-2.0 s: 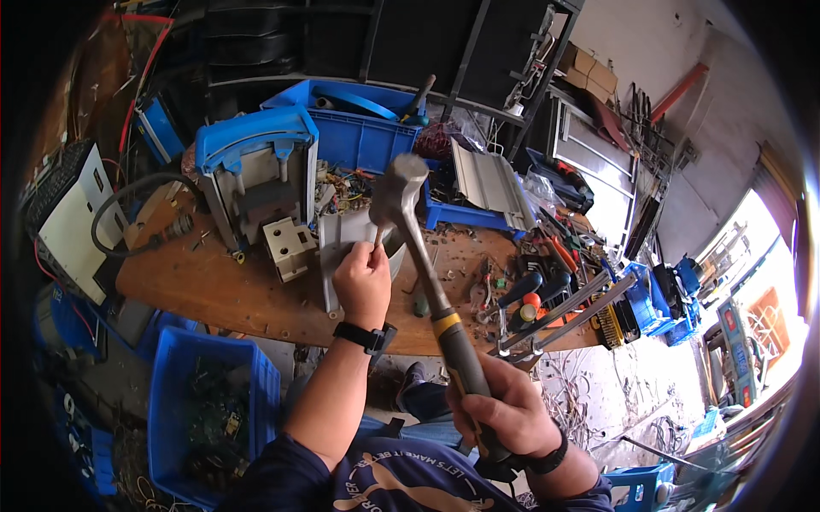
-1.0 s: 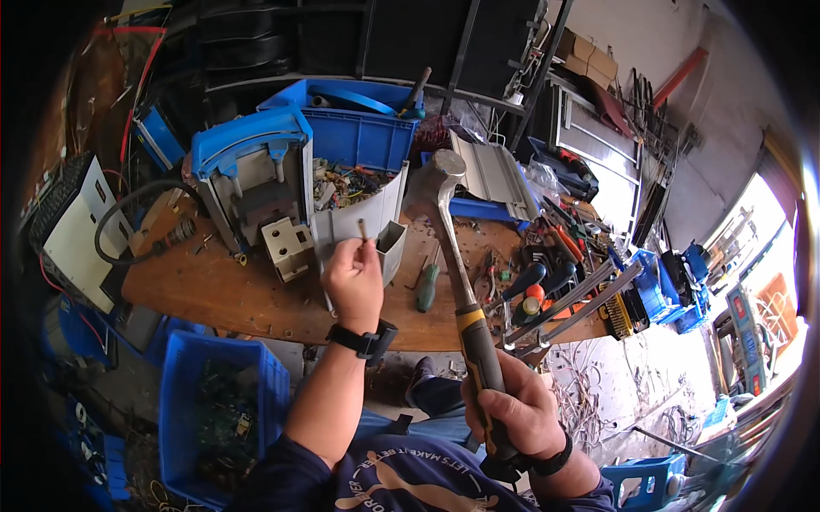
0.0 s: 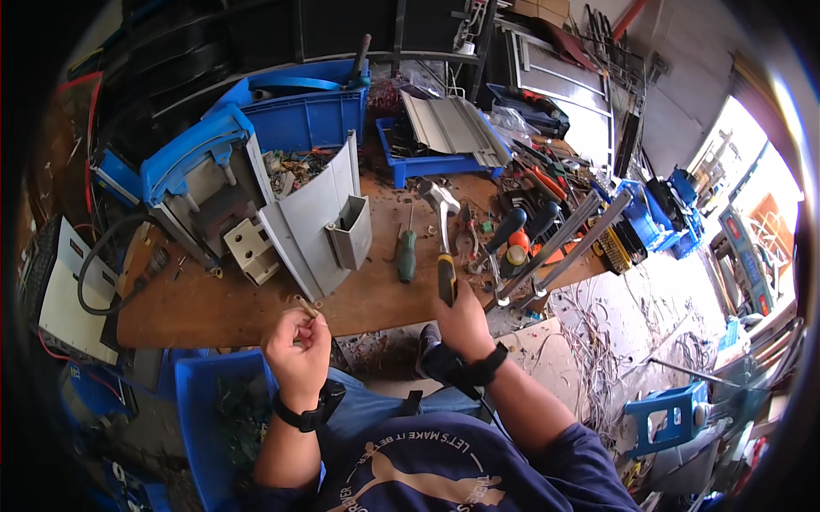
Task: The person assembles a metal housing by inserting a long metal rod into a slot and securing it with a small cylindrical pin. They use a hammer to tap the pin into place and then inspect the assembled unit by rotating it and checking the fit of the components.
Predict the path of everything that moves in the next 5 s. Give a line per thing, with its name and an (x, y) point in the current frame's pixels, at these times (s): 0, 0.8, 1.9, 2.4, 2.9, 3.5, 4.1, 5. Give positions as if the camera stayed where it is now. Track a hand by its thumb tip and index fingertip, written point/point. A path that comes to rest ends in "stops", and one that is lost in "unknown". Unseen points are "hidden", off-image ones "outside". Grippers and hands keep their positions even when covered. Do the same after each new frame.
small cylindrical brass pin: (307, 308) (364, 328) (383, 264) (390, 262) (400, 264) (377, 276) (350, 288) (359, 302)
curved metal housing panel with bracket and rod: (318, 223) (318, 223) (327, 224) (363, 220) (347, 220) (295, 261) (288, 267) (276, 271)
left hand: (318, 317)/(312, 316) (368, 348)/(363, 348) (301, 233)/(305, 229) (342, 230)/(339, 224) (341, 233)/(333, 219) (245, 283)/(241, 273) (206, 301)/(225, 272) (227, 290)/(249, 269)
right hand: (437, 298)/(452, 289) (397, 287)/(403, 286) (380, 244)/(374, 263) (393, 243)/(387, 260) (398, 246)/(393, 261) (364, 276)/(370, 286) (342, 296)/(345, 297) (329, 317)/(336, 291)

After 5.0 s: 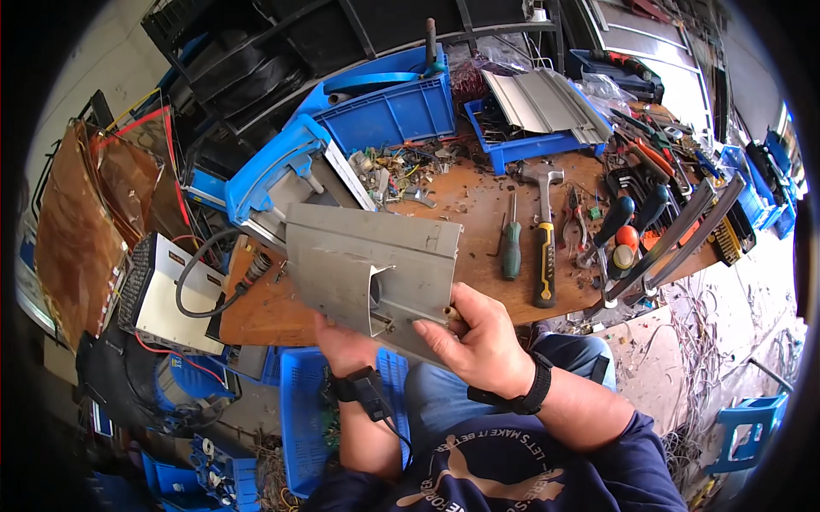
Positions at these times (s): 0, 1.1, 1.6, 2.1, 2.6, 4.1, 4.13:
small cylindrical brass pin: (451, 312) (459, 321) (466, 350) (467, 345) (493, 291) hidden hidden
curved metal housing panel with bracket and rod: (372, 275) (360, 283) (348, 293) (350, 293) (362, 263) (513, 347) (513, 347)
left hand: (324, 294)/(346, 271) (321, 295)/(328, 263) (302, 314)/(324, 278) (289, 310)/(317, 266) (266, 308)/(297, 261) (474, 389)/(466, 374) (474, 391)/(466, 375)
right hand: (418, 329)/(427, 300) (427, 341)/(431, 309) (429, 362)/(435, 334) (434, 355)/(433, 319) (465, 312)/(470, 281) (498, 364)/(521, 317) (498, 365)/(521, 319)

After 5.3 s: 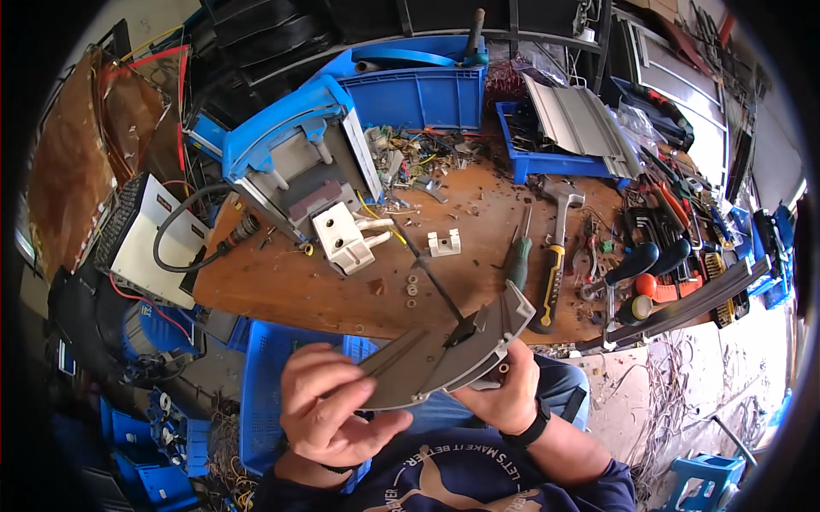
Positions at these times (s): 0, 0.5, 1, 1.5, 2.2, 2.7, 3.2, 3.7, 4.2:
small cylindrical brass pin: (504, 369) (447, 375) (477, 401) (484, 356) (418, 340) hidden hidden hidden hidden
curved metal housing panel with bracket and rod: (442, 355) (423, 327) (409, 365) (372, 338) (347, 313) (398, 399) (408, 400) (445, 360) (451, 325)
left hand: (418, 415)/(371, 378) (380, 365)/(346, 347) (347, 405)/(323, 369) (271, 370)/(267, 340) (237, 354)/(245, 334) (348, 434)/(334, 407) (372, 447)/(355, 410) (389, 419)/(387, 365) (408, 356)/(417, 319)
right hand: (445, 378)/(493, 332) (421, 377)/(442, 331) (446, 392)/(455, 366) (466, 365)/(470, 346) (399, 352)/(403, 338) (469, 389)/(461, 390) (488, 395)/(475, 392) (493, 336)/(488, 348) (501, 314)/(494, 332)

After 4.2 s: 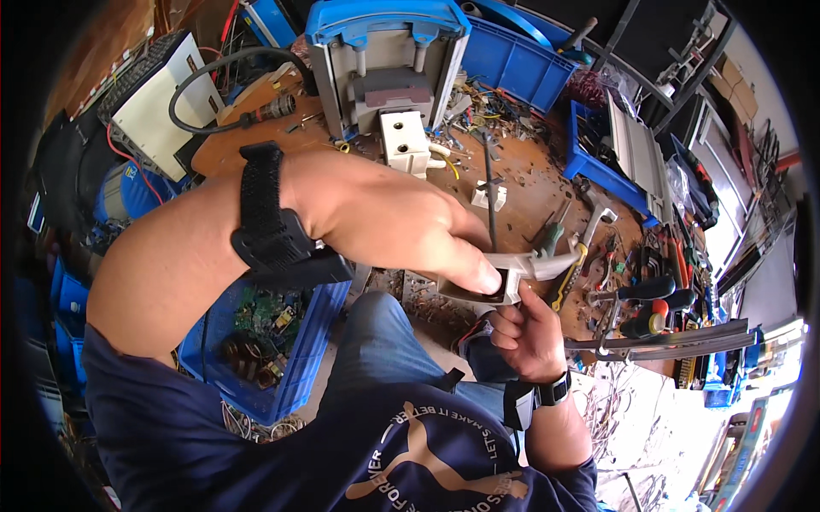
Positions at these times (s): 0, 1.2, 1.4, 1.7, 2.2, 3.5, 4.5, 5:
small cylindrical brass pin: hidden (516, 293) (515, 291) (517, 287) (520, 284) (531, 260) (528, 269) (520, 276)
curved metal housing panel with bracket and rod: (493, 273) (460, 266) (457, 260) (459, 243) (469, 241) (478, 194) (480, 205) (453, 202)
left hand: (486, 282)/(478, 252) (388, 299)/(435, 241) (382, 290)/(418, 246) (394, 259)/(410, 233) (422, 254)/(436, 227) (459, 166)/(464, 176) (455, 190)/(449, 186) (341, 275)/(367, 251)
right hand: (526, 283)/(514, 298) (508, 292)/(509, 315) (504, 290)/(509, 315) (510, 284)/(509, 311) (515, 279)/(513, 308) (525, 252)/(521, 281) (521, 258)/(517, 282) (512, 263)/(504, 279)

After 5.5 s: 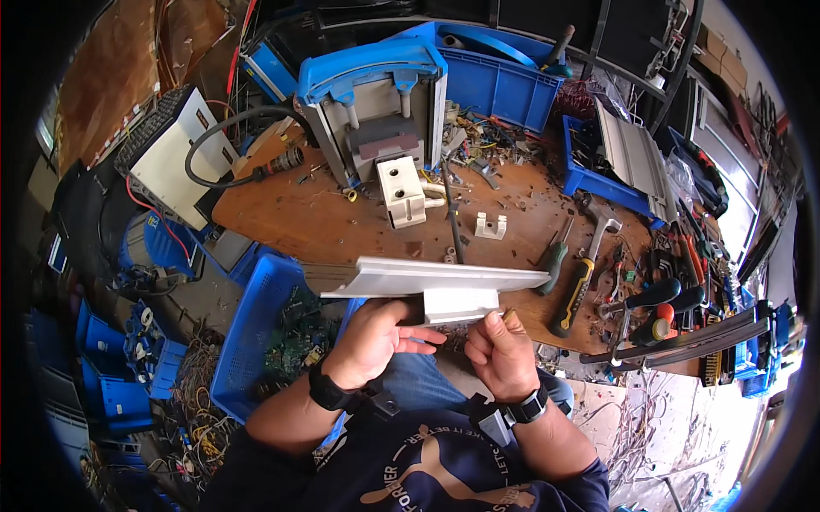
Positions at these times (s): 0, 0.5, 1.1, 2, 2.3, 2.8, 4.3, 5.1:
small cylindrical brass pin: (507, 314) (525, 344) (541, 371) (538, 368) (549, 356) (569, 360) (423, 294) (409, 292)
curved metal housing panel with bracket and rod: (438, 284) (404, 323) (403, 318) (404, 312) (398, 306) (399, 309) (400, 317) (397, 317)
left hand: (407, 299)/(435, 299) (388, 331)/(407, 321) (396, 320)/(419, 310) (391, 309)/(415, 300) (374, 300)/(398, 291) (380, 296)/(406, 287) (413, 305)/(439, 283) (406, 296)/(440, 279)
right hand: (495, 313)/(492, 325) (512, 360)/(502, 351) (535, 376)/(528, 365) (535, 374)/(531, 361) (547, 364)/(544, 349) (561, 364)/(567, 354) (430, 299)/(430, 292) (421, 290)/(425, 283)

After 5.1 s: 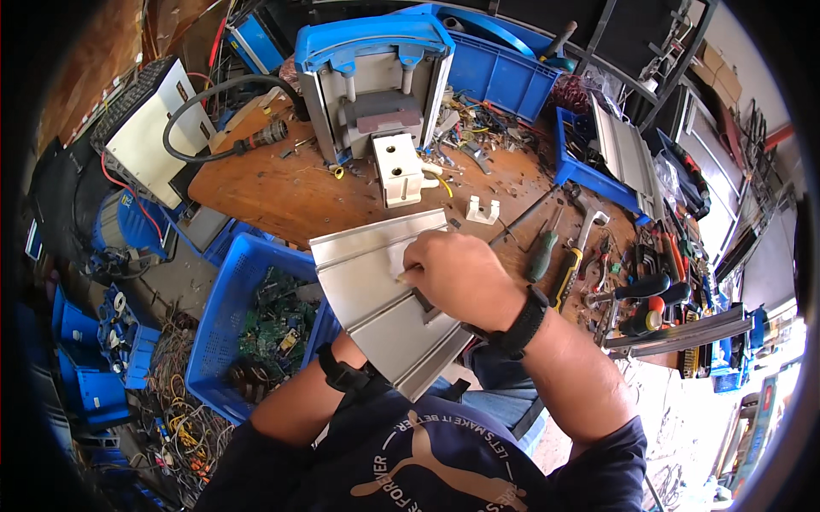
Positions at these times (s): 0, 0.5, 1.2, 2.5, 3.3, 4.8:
small cylindrical brass pin: (404, 275) (563, 382) hidden hidden hidden hidden
curved metal housing panel with bracket and rod: (391, 301) (391, 288) (391, 288) (459, 335) (518, 286) (480, 227)
left hand: (402, 279)/(434, 262) (365, 268)/(403, 259) (334, 278)/(378, 271) (392, 296)/(440, 311) (505, 318)/(492, 336) (472, 283)/(465, 270)
right hand: (416, 273)/(420, 266) (566, 385)/(555, 393) (675, 307)/(674, 304) (522, 406)/(548, 353) (536, 340)/(541, 322) (532, 346)/(562, 298)

